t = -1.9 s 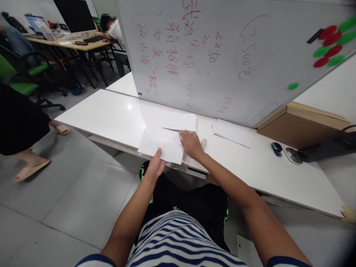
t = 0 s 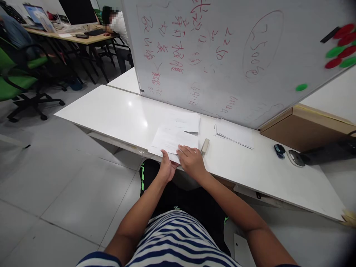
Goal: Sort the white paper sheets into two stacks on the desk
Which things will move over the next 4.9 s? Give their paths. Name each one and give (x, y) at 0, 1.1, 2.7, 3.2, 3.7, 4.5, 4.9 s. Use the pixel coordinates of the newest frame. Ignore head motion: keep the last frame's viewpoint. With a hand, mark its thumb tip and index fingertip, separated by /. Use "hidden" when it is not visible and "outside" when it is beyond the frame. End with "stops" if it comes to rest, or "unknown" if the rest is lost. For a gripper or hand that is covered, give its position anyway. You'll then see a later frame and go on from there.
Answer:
bundle of white paper sheets: (172, 142) (147, 148) hidden (181, 166) (184, 167) (204, 173) (214, 151)
left hand: (164, 149)/(176, 144) (144, 151)/(145, 145) unknown
right hand: (182, 156)/(177, 151) (187, 131)/(183, 130) (199, 195)/(188, 187) unknown

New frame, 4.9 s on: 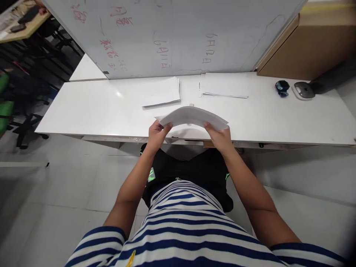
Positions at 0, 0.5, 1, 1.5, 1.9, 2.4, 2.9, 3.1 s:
bundle of white paper sheets: (191, 117) (190, 122) (188, 124) (186, 125) (189, 125) (185, 126) (193, 154) (201, 149)
beige stapler: (192, 105) (192, 105) (192, 105) (192, 105) (192, 105) (192, 105) (192, 105) (186, 117)
left hand: (172, 125)/(170, 120) (174, 125)/(173, 122) (173, 124)/(174, 122) (172, 126)/(173, 124) (174, 125)/(176, 130) (170, 128)/(171, 128) (179, 150)/(181, 152) (187, 143)/(192, 144)
right hand: (205, 124)/(203, 122) (197, 127)/(198, 125) (197, 127)/(197, 125) (195, 129)/(195, 127) (196, 128)/(197, 127) (194, 131)/(194, 129) (190, 108)/(196, 103) (183, 113)/(188, 107)

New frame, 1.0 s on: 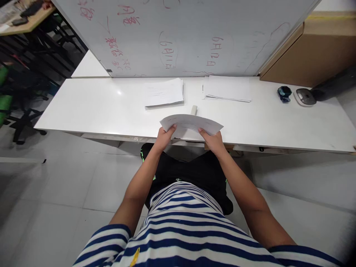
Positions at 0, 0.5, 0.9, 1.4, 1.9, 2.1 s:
bundle of white paper sheets: (191, 125) (189, 126) (193, 127) (188, 127) (195, 155) (203, 150)
beige stapler: (194, 111) (194, 111) (194, 111) (194, 111) (194, 111) (187, 119)
left hand: (176, 125)/(177, 123) (175, 126)/(176, 125) (178, 126)/(179, 131) (173, 128)/(174, 129) (181, 151)/(182, 153) (189, 144)/(194, 145)
right hand: (200, 129)/(200, 126) (198, 130)/(198, 129) (199, 130)/(200, 128) (197, 133)/(197, 131) (194, 109)/(199, 105) (185, 115)/(190, 108)

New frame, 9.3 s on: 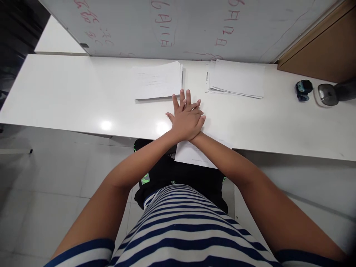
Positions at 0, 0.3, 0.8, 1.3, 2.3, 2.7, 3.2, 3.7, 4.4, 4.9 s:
bundle of white paper sheets: (199, 154) (199, 154) (199, 154) (199, 154) (199, 154) (198, 155) (199, 154) (199, 154) (193, 163) (191, 159)
left hand: (205, 115)/(207, 118) (205, 115)/(207, 118) (205, 115)/(207, 120) (205, 114)/(207, 116) (186, 152)/(189, 154) (185, 148)/(190, 150) (189, 147)/(192, 150) (188, 150)/(191, 151) (181, 160)/(184, 164) (176, 157)/(179, 157)
right hand: (169, 115)/(173, 94) (169, 114)/(172, 95) (169, 114)/(173, 96) (169, 114)/(173, 95) (167, 112)/(174, 96) (167, 111)/(174, 97) (167, 111)/(175, 97) (168, 107)/(176, 97) (201, 109)/(201, 96) (212, 167)/(205, 159)

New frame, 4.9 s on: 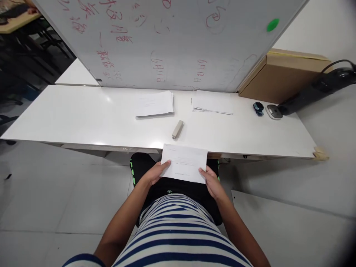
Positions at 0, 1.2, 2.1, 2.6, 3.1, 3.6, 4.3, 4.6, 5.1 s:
bundle of white paper sheets: (184, 163) (192, 162) (191, 161) (224, 104) (213, 100) (210, 103) stops
thin bundle of white paper sheets: hidden hidden hidden hidden hidden hidden (145, 107) (148, 108) (142, 116)
left hand: (171, 160)/(174, 163) (168, 149)/(169, 151) (165, 143)/(166, 143) (165, 129)/(164, 125) (171, 133)/(166, 128) (170, 133)/(166, 129) (169, 132)/(165, 129) (168, 132)/(165, 130) (144, 122)/(148, 119)
right hand: (201, 167)/(196, 163) (206, 165)/(202, 161) (205, 164)/(201, 161) (234, 110)/(235, 109) (225, 102)/(228, 104) (197, 104)/(200, 93) (158, 113)/(156, 111) (157, 113)/(160, 116) (154, 125)/(149, 123)

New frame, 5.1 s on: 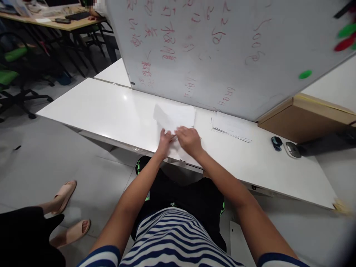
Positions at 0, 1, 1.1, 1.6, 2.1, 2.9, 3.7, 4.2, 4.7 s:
thin bundle of white paper sheets: (170, 123) (152, 133) (151, 134) (154, 134) (153, 135) (165, 146) (157, 145) stops
left hand: (172, 129)/(173, 127) (149, 138)/(150, 134) (150, 139)/(151, 135) (152, 139)/(154, 137) (151, 139)/(151, 135) (160, 144)/(167, 140) (157, 146)/(158, 139) stops
right hand: (179, 134)/(174, 131) (182, 126)/(181, 118) (183, 125)/(181, 120) (185, 125)/(185, 126) (182, 123)/(179, 114) (170, 157)/(166, 149) (166, 159)/(164, 147) (179, 126)/(177, 120) (182, 125)/(179, 126)

